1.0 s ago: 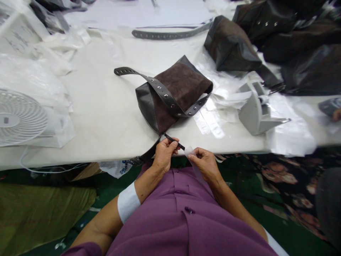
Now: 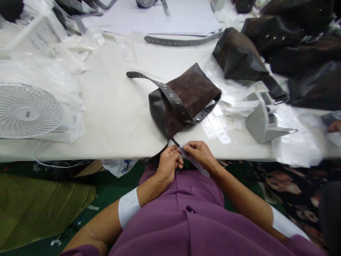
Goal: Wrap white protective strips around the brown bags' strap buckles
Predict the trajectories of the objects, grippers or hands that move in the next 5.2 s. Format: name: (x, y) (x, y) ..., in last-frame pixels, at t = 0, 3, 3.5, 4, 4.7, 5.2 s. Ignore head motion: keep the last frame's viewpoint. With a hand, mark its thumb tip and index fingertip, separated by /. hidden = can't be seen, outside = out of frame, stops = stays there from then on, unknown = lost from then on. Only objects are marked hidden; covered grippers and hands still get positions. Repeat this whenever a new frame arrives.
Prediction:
white protective strip: (193, 161) (174, 153) (170, 148) (169, 146) (172, 148) (173, 149)
left hand: (183, 154)/(181, 147) (161, 131)/(164, 132) (160, 131)/(163, 131) unknown
right hand: (185, 147)/(184, 152) (167, 137)/(163, 136) (164, 140)/(163, 135) (164, 140)/(163, 135) (165, 139)/(165, 135) (165, 138)/(166, 134)

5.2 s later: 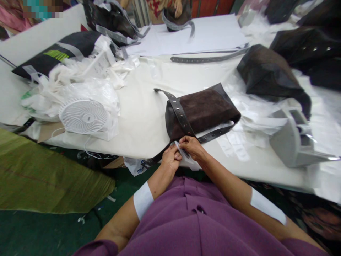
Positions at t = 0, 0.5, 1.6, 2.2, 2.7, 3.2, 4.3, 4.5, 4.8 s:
white protective strip: (186, 157) (183, 158) (187, 159) (182, 163) (172, 163) (174, 163) (181, 168) stops
right hand: (179, 146)/(181, 143) (177, 144)/(179, 146) (178, 142)/(178, 143) (175, 144)/(177, 147) (173, 145)/(175, 144) (175, 145)/(176, 145) outside outside (322, 139)/(326, 139)

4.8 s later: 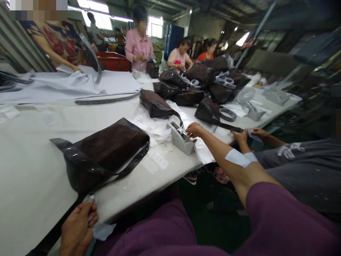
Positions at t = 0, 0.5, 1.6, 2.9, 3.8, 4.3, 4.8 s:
brown suede bag with studded strap: (106, 153) (104, 152) (104, 153) (105, 153) (97, 163) (95, 166) (95, 165)
white protective strip: (100, 228) (99, 231) (98, 231) (101, 230) outside outside outside
piece of clear tape: hidden hidden (195, 140) (202, 149) (67, 233) (65, 234) (69, 233)
left hand: (98, 199)/(91, 205) (95, 201)/(90, 205) (95, 201)/(91, 206) (93, 201)/(89, 206) (70, 230)/(72, 235) (67, 238)/(72, 236) (62, 236)/(70, 240)
right hand: (186, 134)/(186, 133) (186, 136)/(185, 134) (195, 138)/(197, 137) (200, 150)/(205, 151) (64, 239)/(72, 237) (65, 235)/(73, 234) (75, 231)/(77, 230)

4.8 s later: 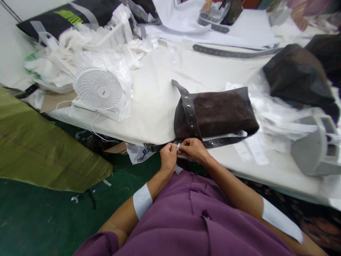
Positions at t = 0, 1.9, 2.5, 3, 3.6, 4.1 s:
brown suede bag with studded strap: (215, 114) (222, 113) stops
white protective strip: (178, 162) (184, 168) (182, 169) (182, 171) (182, 170) (184, 168)
left hand: (177, 146)/(178, 151) (184, 144)/(181, 147) (183, 146)/(181, 148) (184, 148)/(181, 149) (187, 149)/(182, 149) (191, 150)/(180, 145)
right hand: (180, 148)/(180, 149) (184, 148)/(185, 146) (186, 150)/(184, 147) (184, 150)/(184, 150) (186, 149)/(185, 149) (186, 152)/(189, 154)

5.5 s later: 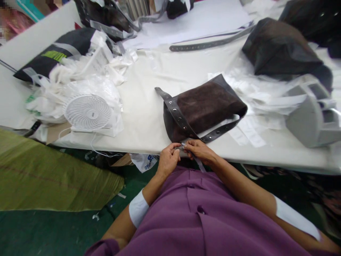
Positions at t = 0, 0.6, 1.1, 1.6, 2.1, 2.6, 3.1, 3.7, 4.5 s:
white protective strip: (192, 156) (189, 152) (186, 149) (187, 147) (190, 150) (187, 150) (188, 150) (186, 150) (189, 150)
left hand: (180, 151)/(182, 147) (181, 150)/(179, 155) (179, 150)/(178, 155) (187, 142)/(188, 145) (188, 145)/(188, 153) (179, 158)/(179, 155) (182, 153)/(183, 152) (184, 156)/(181, 158) (188, 148)/(187, 151)
right hand: (182, 146)/(186, 151) (184, 146)/(185, 149) (185, 147)/(185, 150) (188, 149)/(185, 151) (191, 152)/(188, 149) (189, 152)/(187, 152) (189, 152)/(189, 151) (187, 150)/(191, 154) (190, 151)/(190, 156)

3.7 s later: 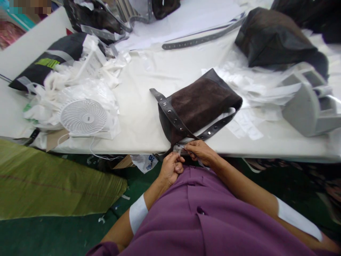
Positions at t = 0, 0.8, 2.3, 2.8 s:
left hand: (180, 153)/(178, 156) (184, 145)/(183, 149) unknown

